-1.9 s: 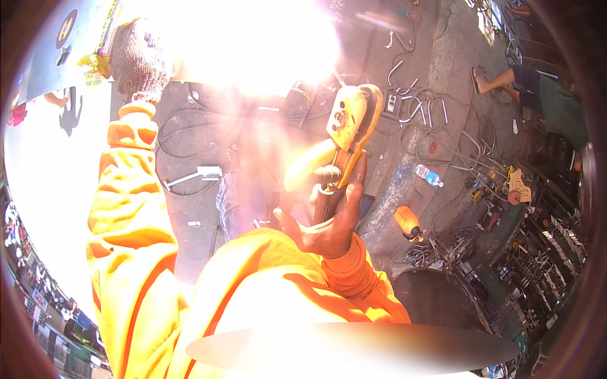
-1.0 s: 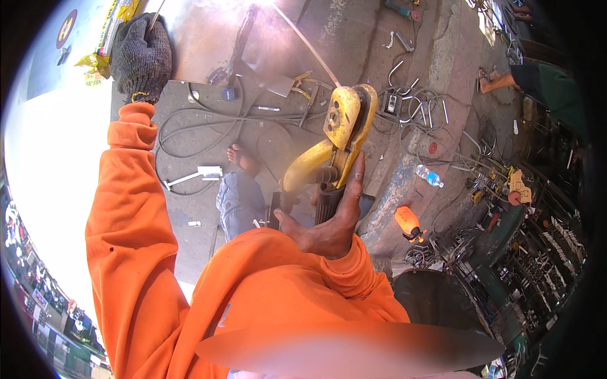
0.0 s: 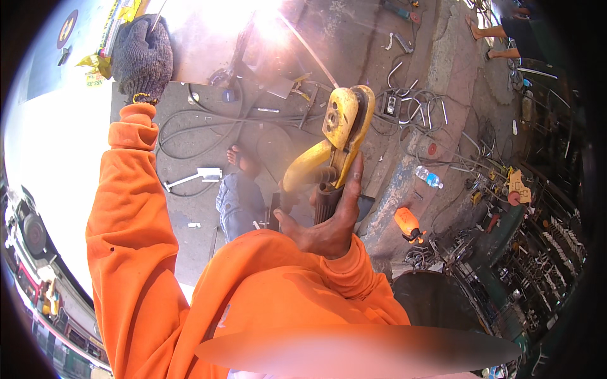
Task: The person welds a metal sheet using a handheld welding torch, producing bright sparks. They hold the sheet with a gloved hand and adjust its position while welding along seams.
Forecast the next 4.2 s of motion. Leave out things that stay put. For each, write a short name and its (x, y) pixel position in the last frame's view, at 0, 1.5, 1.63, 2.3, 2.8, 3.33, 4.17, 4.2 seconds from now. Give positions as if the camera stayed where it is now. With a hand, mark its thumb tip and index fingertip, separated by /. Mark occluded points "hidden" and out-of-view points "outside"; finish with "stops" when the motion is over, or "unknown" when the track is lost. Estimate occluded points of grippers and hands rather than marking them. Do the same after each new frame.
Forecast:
yellow electrode holder with electrode: (338, 149) (342, 135) (344, 131) (348, 139) (344, 140) (345, 141) (345, 149) (344, 148)
thin metal filler rod: (160, 10) hidden outside outside outside outside (166, 8) (166, 8)
left hand: (163, 24)/(151, 17) (166, 25)/(163, 19) (166, 24)/(163, 21) (163, 25)/(162, 20) (163, 24)/(161, 20) (161, 25)/(161, 21) (165, 19)/(160, 14) (165, 20)/(160, 14)
right hand: (285, 212)/(356, 149) (278, 199)/(365, 141) (282, 202)/(363, 144) (287, 205)/(366, 146) (284, 210)/(359, 148) (282, 207)/(363, 148) (284, 213)/(360, 151) (284, 214)/(359, 151)

